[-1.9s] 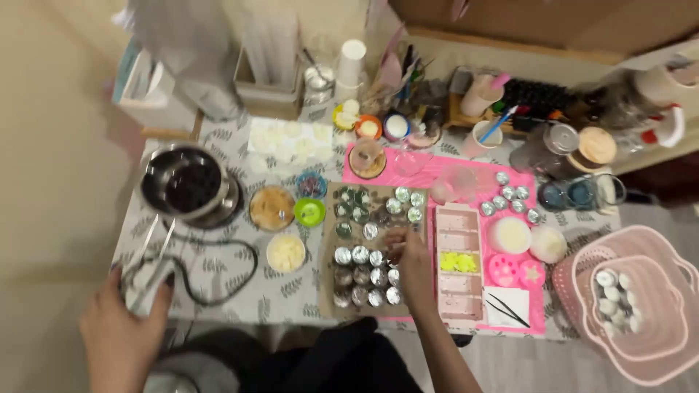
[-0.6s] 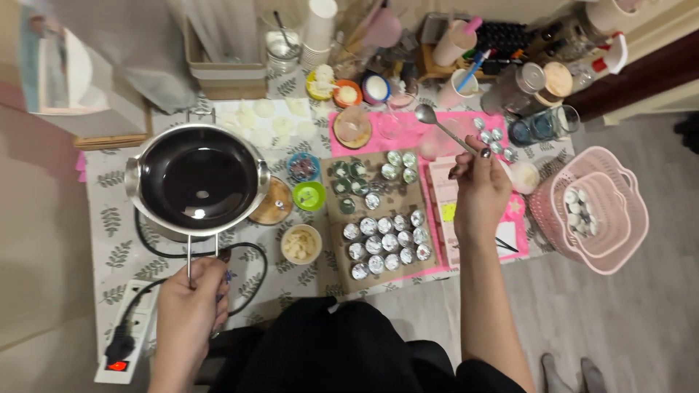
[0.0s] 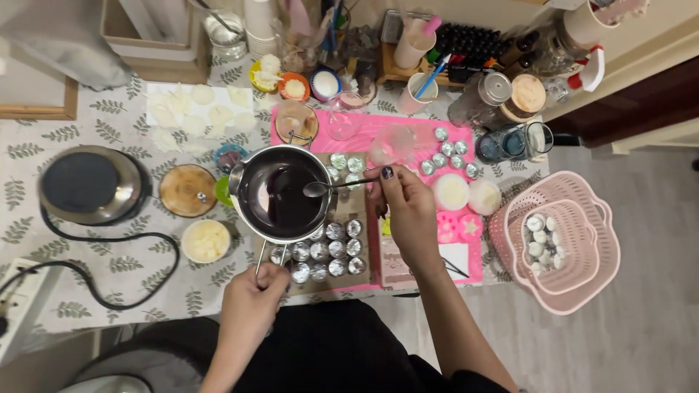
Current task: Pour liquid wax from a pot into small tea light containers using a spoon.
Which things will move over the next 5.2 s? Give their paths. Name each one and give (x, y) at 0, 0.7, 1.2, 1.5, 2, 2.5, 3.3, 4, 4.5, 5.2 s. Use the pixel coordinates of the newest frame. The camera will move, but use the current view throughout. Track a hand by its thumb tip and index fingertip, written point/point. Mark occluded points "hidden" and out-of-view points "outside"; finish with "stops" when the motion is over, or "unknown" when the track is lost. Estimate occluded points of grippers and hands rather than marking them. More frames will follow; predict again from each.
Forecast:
small steel melting pot with wire handle: (283, 194) (275, 197) (258, 196) (245, 197) (243, 195) (257, 191) (256, 195) (257, 192) (266, 196) (270, 195)
long metal spoon: (342, 184) (316, 193) (315, 191) (333, 187) (325, 192) (299, 184) (330, 192) (272, 170) (275, 179) (298, 179)
left hand: (285, 274)/(286, 287) (280, 272)/(276, 276) (272, 264)/(270, 269) (263, 263)/(261, 264) (260, 262)/(260, 267) (268, 259)/(267, 264) (269, 259)/(267, 262) (271, 260)/(268, 267) (281, 263)/(280, 269) (279, 264)/(275, 268)
right hand: (388, 171)/(369, 176) (339, 182)/(328, 187) (345, 179)/(334, 184) (362, 180)/(352, 184) (350, 191)/(342, 192) (321, 175)/(310, 179) (358, 184)/(347, 190) (290, 167)/(279, 164) (292, 176)/(283, 175) (315, 175)/(303, 176)

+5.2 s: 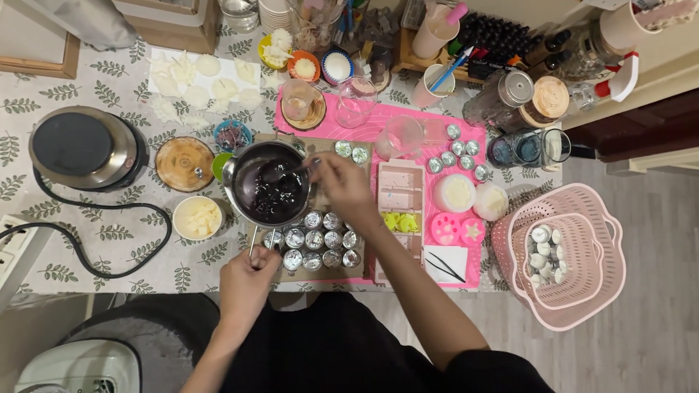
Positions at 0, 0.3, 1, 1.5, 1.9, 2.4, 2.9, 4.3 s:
small steel melting pot with wire handle: (269, 184) (271, 184) (253, 184) (256, 182) (267, 181) (257, 183) (256, 184) (247, 182)
long metal spoon: (299, 170) (314, 180) (331, 181) (331, 176) (312, 182) (334, 185) (324, 175) (329, 184)
right hand: (317, 167)/(304, 168) (335, 170)/(323, 172) (358, 176)/(348, 177) (360, 175)/(346, 176) (331, 171)/(321, 176) (361, 178)/(350, 181) (354, 172)/(342, 174) (348, 187)/(339, 185)

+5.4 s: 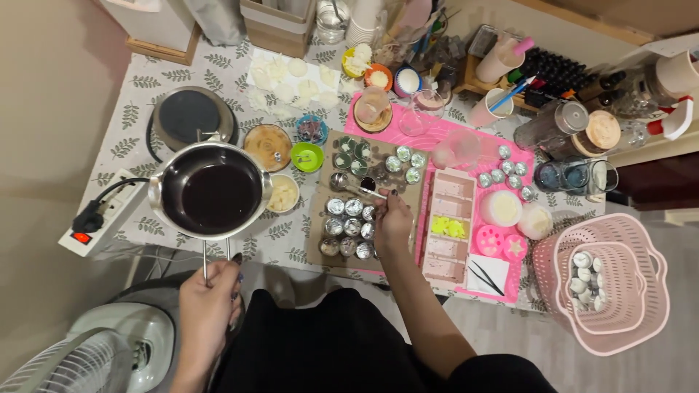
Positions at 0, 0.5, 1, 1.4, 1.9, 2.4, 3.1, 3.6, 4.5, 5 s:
small steel melting pot with wire handle: (212, 191) (230, 204) (224, 203) (215, 204) (202, 203) (205, 197) (258, 160) (291, 164) (319, 194) (292, 201)
long metal spoon: (362, 190) (290, 201) (232, 233) (229, 228) (230, 218) (232, 210) (284, 173) (320, 173) (348, 204) (352, 210)
paper cup of pale wax chips: (282, 193) (282, 193) (282, 193) (282, 193) (279, 199) (337, 157) (439, 106) (459, 114) stops
left hand: (234, 265)/(240, 272) (238, 279)/(243, 290) (234, 280)/(237, 293) (231, 282)/(237, 291) (224, 282)/(231, 286) (227, 275)/(231, 279) (278, 238)/(281, 245) (303, 241)/(306, 249) (301, 263)/(295, 271) (285, 267)/(283, 272)
right hand: (390, 194)/(383, 191) (331, 197)/(317, 198) (248, 268)/(234, 246) (242, 269)/(230, 246) (279, 217)/(296, 166) (327, 178)/(347, 137) (429, 124)/(450, 90) (337, 224)/(324, 197) (375, 192)/(370, 190) (383, 207)/(377, 204)

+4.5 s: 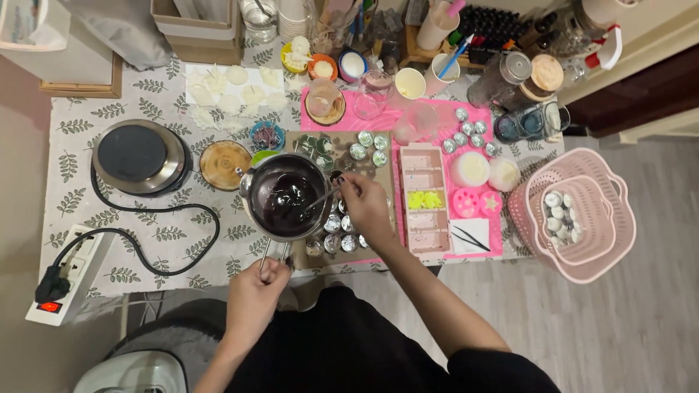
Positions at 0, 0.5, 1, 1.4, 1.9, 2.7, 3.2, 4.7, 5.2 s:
small steel melting pot with wire handle: (287, 196) (262, 209) (257, 211) (269, 208) (264, 207) (269, 207) (264, 208) (260, 206) (277, 204)
long metal spoon: (319, 200) (326, 204) (333, 202) (313, 206) (329, 202) (311, 203) (327, 203) (332, 203) (316, 202)
left hand: (285, 269)/(281, 278) (270, 277)/(270, 282) (268, 277)/(268, 281) (278, 274)/(277, 276) (275, 271)/(274, 274) (278, 271)/(277, 275) (276, 271)/(273, 275) (275, 268)/(273, 272) (285, 266)/(281, 274)
right hand: (342, 182)/(338, 181) (356, 194)/(349, 193) (355, 200)/(354, 194) (340, 192)/(336, 185) (353, 191)/(347, 193) (337, 193)/(333, 187) (355, 199)/(348, 195) (362, 201)/(358, 196) (340, 194)/(335, 189)

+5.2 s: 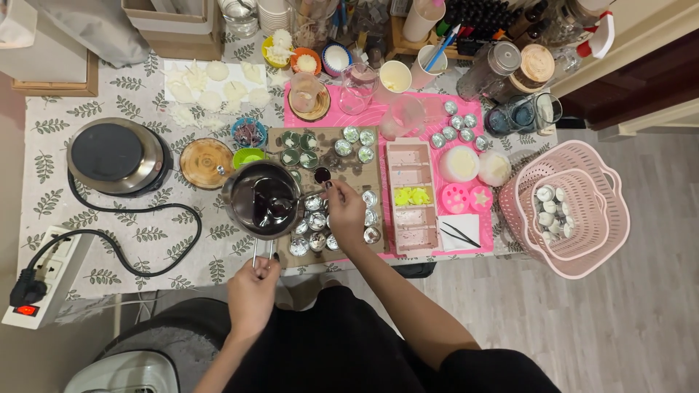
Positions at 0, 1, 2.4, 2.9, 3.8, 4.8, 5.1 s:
small steel melting pot with wire handle: (265, 200) (269, 199) (269, 198) (267, 199) (284, 197) (281, 199) (290, 200)
long metal spoon: (306, 196) (335, 196) (314, 195) (324, 199) (324, 198) (353, 201) (330, 201)
left hand: (276, 262)/(272, 270) (279, 263)/(276, 266) (279, 261)/(275, 268) (277, 262)/(273, 267) (290, 261)/(284, 269) (288, 263)/(282, 268) (295, 262)/(289, 272)
right hand: (330, 188)/(324, 183) (365, 197)/(361, 190) (339, 192)/(336, 185) (354, 194)/(346, 192) (343, 191)/(340, 189) (385, 204)/(380, 197) (355, 194)/(351, 190)

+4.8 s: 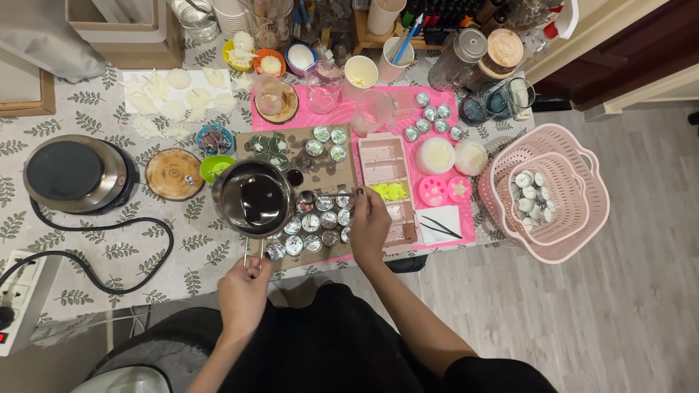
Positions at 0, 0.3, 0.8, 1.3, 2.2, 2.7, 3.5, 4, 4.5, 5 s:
small steel melting pot with wire handle: (256, 199) (265, 199) (254, 202) (260, 199) (274, 194) (281, 194) (275, 195) (300, 192) stops
long metal spoon: (329, 195) (306, 197) (327, 194) (323, 192) (345, 201) (329, 191) (343, 200) (341, 193) (364, 197) (356, 189)
left hand: (267, 262)/(262, 268) (274, 261)/(270, 271) (268, 264)/(265, 270) (273, 261)/(270, 268) (282, 256)/(278, 264) (286, 256)/(281, 267) (283, 258)/(280, 263) (300, 253)/(293, 262) (299, 254)/(290, 269) (300, 255)/(292, 264)
right hand: (361, 195)/(357, 189) (331, 188)/(327, 184) (357, 188)/(349, 188) (357, 187)/(349, 183) (375, 197)/(367, 194) (358, 186)/(352, 184) (372, 200)/(369, 196) (365, 187)/(358, 186) (394, 196)/(385, 193) (392, 185)/(384, 181)

